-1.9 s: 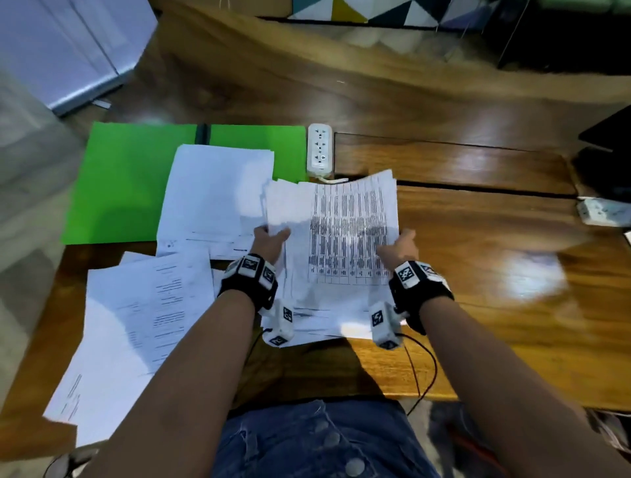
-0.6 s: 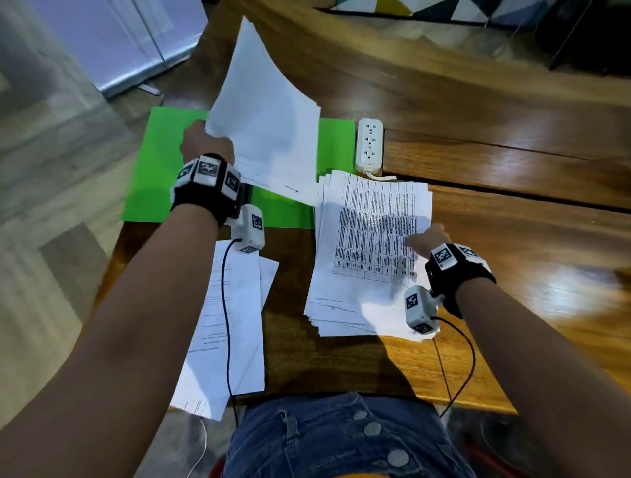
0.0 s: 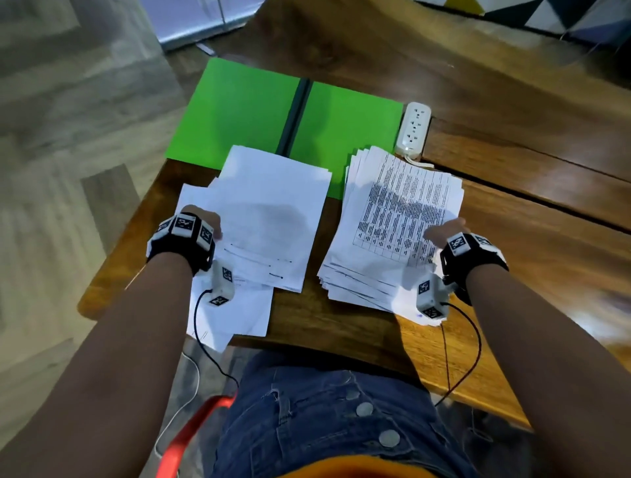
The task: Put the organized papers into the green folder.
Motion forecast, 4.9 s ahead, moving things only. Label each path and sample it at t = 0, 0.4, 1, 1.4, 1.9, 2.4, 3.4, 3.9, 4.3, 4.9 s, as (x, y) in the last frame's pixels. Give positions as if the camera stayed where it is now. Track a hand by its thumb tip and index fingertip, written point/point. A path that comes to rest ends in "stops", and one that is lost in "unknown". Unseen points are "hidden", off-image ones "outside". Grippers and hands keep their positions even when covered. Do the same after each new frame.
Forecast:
thick stack of printed papers: (394, 233) (394, 231) (394, 233) (393, 246) (393, 244) (391, 235) (411, 228) (528, 148) (513, 152) (523, 157)
thin pile of mostly blank sheets: (268, 217) (262, 257) (267, 251) (342, 123) (403, 231) hidden hidden hidden hidden hidden
loose pile of text sheets: (229, 301) (199, 245) (224, 241) (294, 193) hidden hidden hidden hidden hidden hidden
left hand: (222, 237)/(216, 236) (215, 258)/(141, 231) (216, 204)/(212, 186) (294, 84)/(280, 54) (382, 202)/(339, 184) (397, 207)/(358, 174) (392, 208)/(366, 205) (493, 143)/(462, 113) (459, 166)/(435, 135) (466, 162)/(460, 140)
right hand: (425, 230)/(460, 223) (418, 236)/(445, 232) (431, 243)/(456, 230) (435, 226)/(450, 234) (471, 221)/(455, 236) (428, 227)/(460, 217) (450, 237)/(460, 229) (566, 176)/(604, 152) (558, 193)/(584, 164) outside

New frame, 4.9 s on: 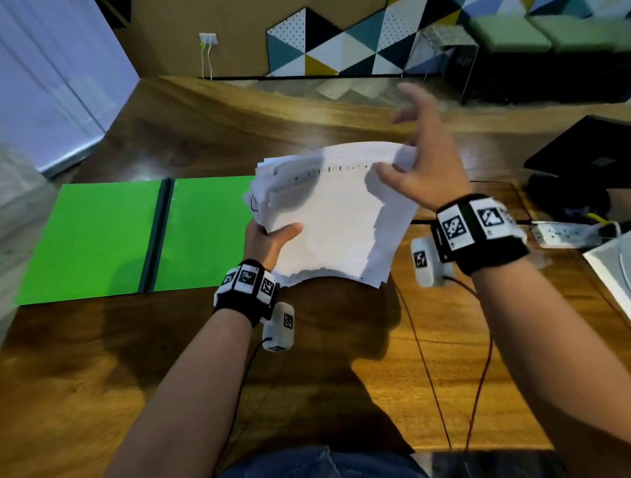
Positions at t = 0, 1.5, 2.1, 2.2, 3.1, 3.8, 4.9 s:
thick stack of printed papers: (332, 214) (353, 235) (354, 233) (353, 234) (343, 236) (340, 241) (334, 247)
left hand: (301, 227)/(290, 209) (305, 227)/(281, 211) (285, 179)/(274, 199) (286, 185)/(271, 201) (295, 237)/(282, 215) (292, 232)/(282, 219) (286, 230)/(276, 223)
right hand: (377, 161)/(398, 91) (400, 239)/(416, 217) (423, 193)/(437, 193) (426, 182)/(438, 194) (417, 201)/(417, 197) (419, 200)/(416, 200) (352, 211)/(341, 200)

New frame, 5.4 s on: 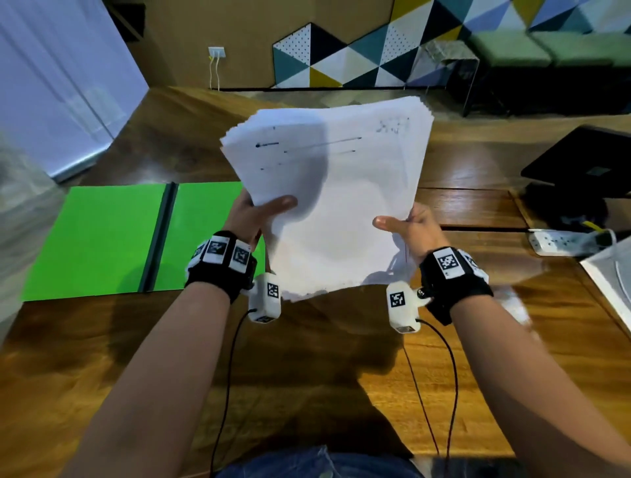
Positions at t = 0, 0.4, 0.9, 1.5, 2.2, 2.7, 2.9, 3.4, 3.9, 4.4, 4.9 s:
thick stack of printed papers: (333, 197) (342, 216) (348, 225) (348, 210) (301, 189) (297, 189) (302, 196) (307, 224) (332, 292) (299, 321) (278, 330)
green folder: (159, 238) (159, 238) (159, 238) (159, 238) (159, 238) (159, 237) (160, 241) (161, 304) (202, 338) (197, 341) (172, 347)
left hand: (297, 206)/(281, 182) (313, 223)/(301, 203) (314, 211)/(282, 196) (304, 233)/(293, 212) (249, 192)/(239, 193) (186, 202)/(167, 176) (183, 215)/(176, 186) (176, 273)/(170, 240) (234, 301)/(229, 262) (205, 306)/(200, 307) (203, 299)/(202, 291)
right hand: (374, 223)/(371, 208) (379, 230)/(382, 208) (387, 217)/(413, 195) (381, 237)/(403, 210) (330, 193)/(329, 188) (315, 189)/(316, 184) (315, 194)/(318, 192) (324, 221)/(329, 222) (355, 282)/(362, 279) (320, 309)/(334, 308) (301, 314)/(329, 291)

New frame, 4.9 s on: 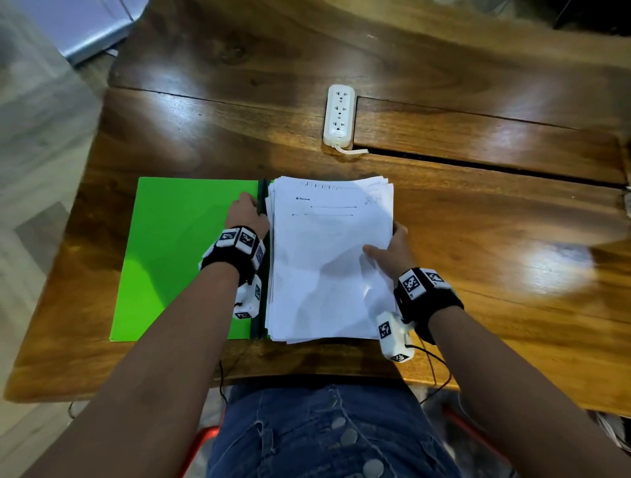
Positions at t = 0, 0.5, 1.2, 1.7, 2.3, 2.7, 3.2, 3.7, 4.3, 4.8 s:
thick stack of printed papers: (330, 258) (324, 258) (329, 253) (330, 254) (327, 248) (326, 246) (326, 246) (326, 246) (326, 246) hidden
green folder: (237, 258) (237, 258) (237, 258) (237, 258) (237, 258) (237, 258) (248, 255) (231, 255) (306, 210) (329, 250)
left hand: (260, 217)/(257, 208) (267, 214)/(264, 215) (308, 250)/(260, 236) (314, 365)/(312, 276) (301, 332)/(288, 257) (236, 244)/(179, 230) (142, 252)/(116, 252) (183, 205)/(189, 191) (382, 249)/(351, 220) (285, 255)/(249, 240)
right hand: (362, 247)/(391, 226) (362, 239)/(396, 215) (396, 239)/(395, 237) (392, 295)/(390, 289) (387, 290)/(381, 282) (380, 246)/(390, 235) (365, 233)/(376, 225) (368, 216)/(381, 205) (359, 196)/(362, 208) (380, 226)/(389, 225)

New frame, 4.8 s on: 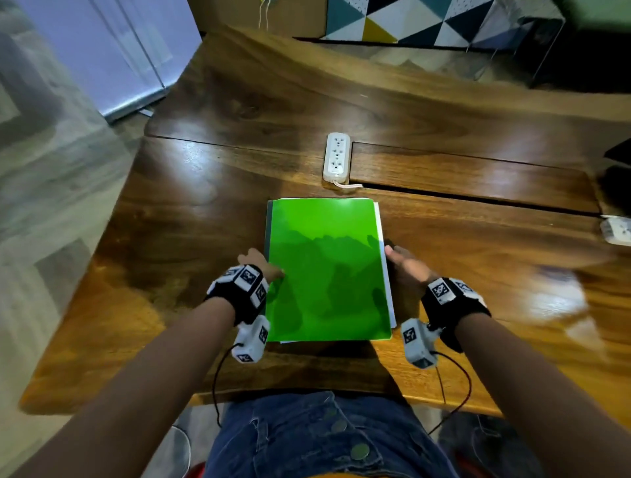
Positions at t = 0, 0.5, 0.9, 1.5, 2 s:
green folder: (327, 269) (321, 260) (266, 239) (257, 161) (265, 159)
left hand: (287, 273)/(255, 261) (285, 270)/(257, 251) (238, 257)/(208, 242) (236, 183)/(213, 168) (247, 180)/(221, 169)
right hand: (374, 248)/(384, 250) (362, 259)/(370, 246) (308, 229)/(323, 223) (300, 165)/(318, 169) (308, 166)/(322, 177)

